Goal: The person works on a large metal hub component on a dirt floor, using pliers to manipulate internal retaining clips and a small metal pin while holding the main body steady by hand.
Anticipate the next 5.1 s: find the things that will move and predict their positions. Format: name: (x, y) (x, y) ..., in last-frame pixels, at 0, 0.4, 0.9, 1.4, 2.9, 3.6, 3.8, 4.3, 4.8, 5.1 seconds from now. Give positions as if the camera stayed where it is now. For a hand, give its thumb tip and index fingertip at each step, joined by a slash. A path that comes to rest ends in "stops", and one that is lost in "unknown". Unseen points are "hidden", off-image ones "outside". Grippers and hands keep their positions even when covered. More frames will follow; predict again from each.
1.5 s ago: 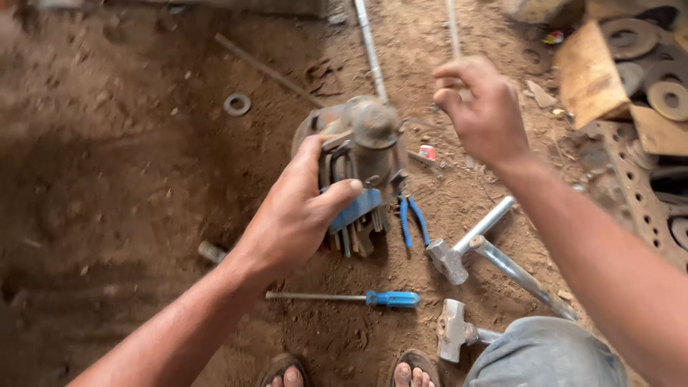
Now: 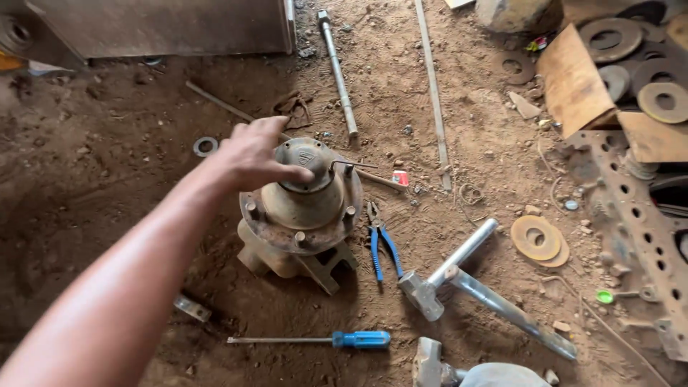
small dark L-shaped hex key: (353, 163) (355, 165) (324, 161) (334, 147) (350, 169) (346, 171) (342, 170) (334, 169) (348, 168) (347, 171)
left hand: (308, 180)/(280, 121) (332, 199)/(309, 133) (326, 207)/(305, 131) stops

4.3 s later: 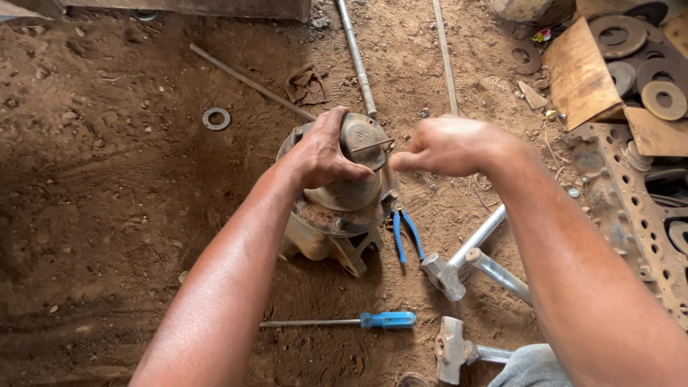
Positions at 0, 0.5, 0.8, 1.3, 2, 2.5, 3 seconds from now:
small dark L-shaped hex key: (373, 145) (392, 145) (390, 147) (387, 151) (392, 162) (383, 152) (408, 119)
right hand: (398, 163)/(425, 171) (400, 149)/(411, 148) (393, 149)/(382, 151) (400, 140)/(411, 155) (377, 138)/(396, 151) (389, 132)/(395, 148) (411, 123)/(405, 123)

